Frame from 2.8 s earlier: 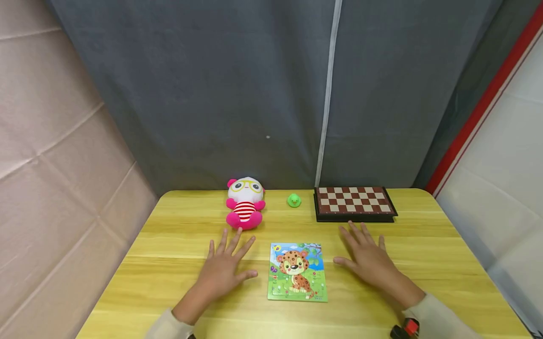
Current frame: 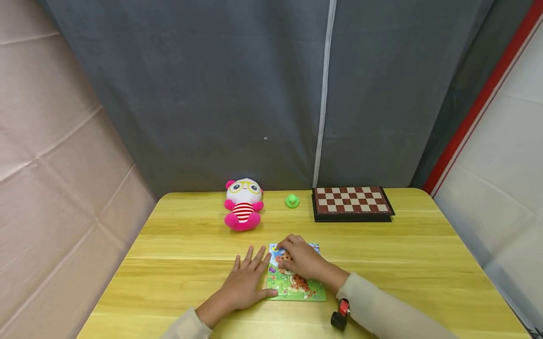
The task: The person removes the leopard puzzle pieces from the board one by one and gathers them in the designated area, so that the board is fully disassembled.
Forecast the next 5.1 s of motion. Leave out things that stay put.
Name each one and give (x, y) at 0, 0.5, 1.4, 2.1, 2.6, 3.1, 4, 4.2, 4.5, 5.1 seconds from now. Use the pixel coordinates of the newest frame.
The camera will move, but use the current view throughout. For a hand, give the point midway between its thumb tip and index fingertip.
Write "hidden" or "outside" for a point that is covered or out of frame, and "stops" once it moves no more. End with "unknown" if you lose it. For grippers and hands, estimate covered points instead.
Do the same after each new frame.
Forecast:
puzzle piece with sun and leopard ear: (277, 253) (278, 253) (278, 253) (279, 254) (280, 253) (280, 253) (283, 251) (285, 251) (292, 249) (304, 245)
right hand: (277, 258) (274, 258) (275, 260) (280, 256) (278, 255) (278, 252) (281, 248) (282, 247) (289, 244) (302, 240)

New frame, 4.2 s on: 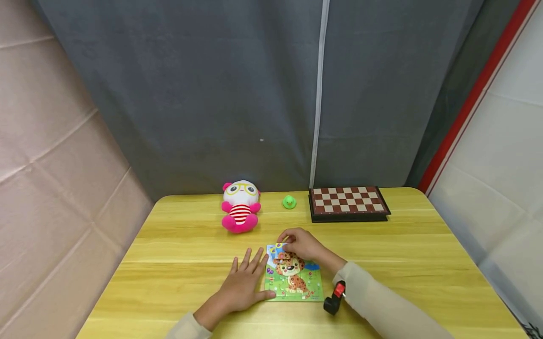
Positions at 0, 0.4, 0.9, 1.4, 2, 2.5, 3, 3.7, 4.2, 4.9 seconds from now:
puzzle piece with sun and leopard ear: (283, 251) (289, 249) (301, 245) (314, 241) (325, 238) stops
right hand: (280, 248) (287, 245) (300, 240) (313, 236) (324, 233) stops

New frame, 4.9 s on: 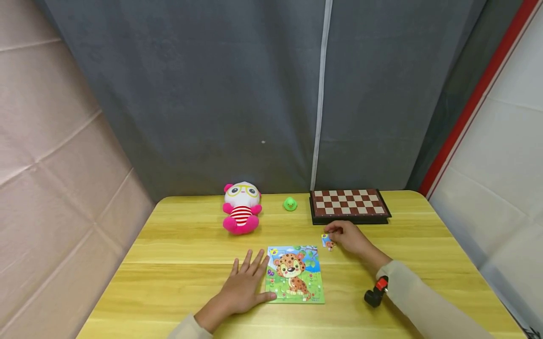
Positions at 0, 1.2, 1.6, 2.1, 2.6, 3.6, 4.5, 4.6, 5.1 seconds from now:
right hand: (328, 235) (309, 242) (300, 247) (290, 254) (283, 260) (283, 262) (285, 257) stops

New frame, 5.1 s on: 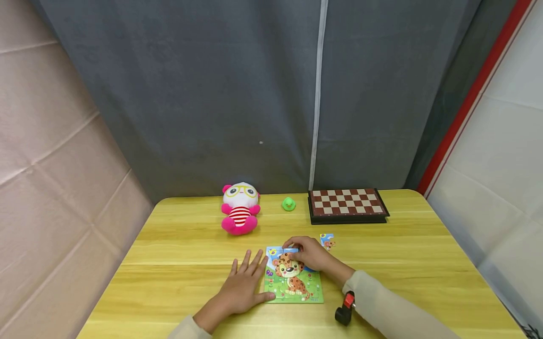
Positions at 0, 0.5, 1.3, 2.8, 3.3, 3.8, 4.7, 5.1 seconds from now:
puzzle piece with spotted leopard forehead: (290, 256) (290, 256) (290, 256) (298, 251) (312, 248) (326, 244) (346, 238) (348, 238)
right hand: (285, 254) (285, 254) (285, 255) (296, 247) (311, 243) (324, 239) (345, 234) (346, 235)

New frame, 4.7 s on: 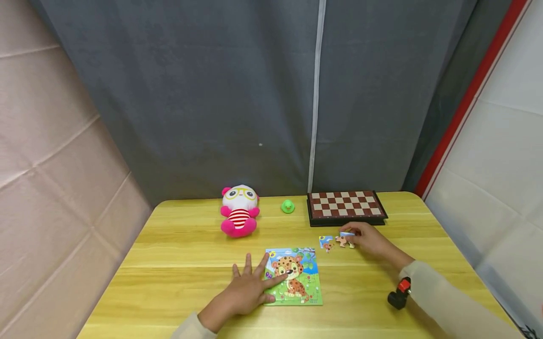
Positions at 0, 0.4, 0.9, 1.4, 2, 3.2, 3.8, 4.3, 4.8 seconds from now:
right hand: (344, 236) (345, 237) (344, 237) (345, 237) (345, 237) (338, 237) (323, 243) (310, 250) (299, 260)

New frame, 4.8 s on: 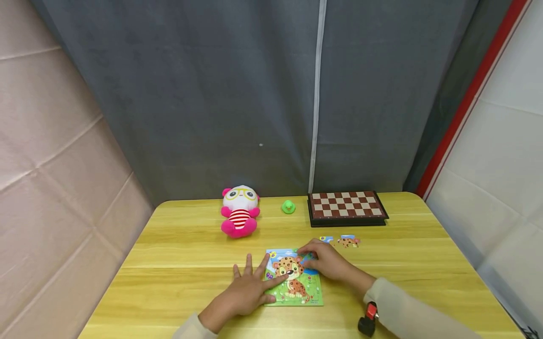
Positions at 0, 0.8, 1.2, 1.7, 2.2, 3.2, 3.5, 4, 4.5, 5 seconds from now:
puzzle piece with sky and leaves: (308, 258) (308, 258) (307, 260) (307, 258) (308, 257) (308, 256) (310, 255) (315, 254) (327, 251) (343, 247)
right hand: (300, 261) (298, 268) (299, 268) (298, 265) (299, 261) (301, 257) (303, 256) (310, 252) (323, 249) (339, 243)

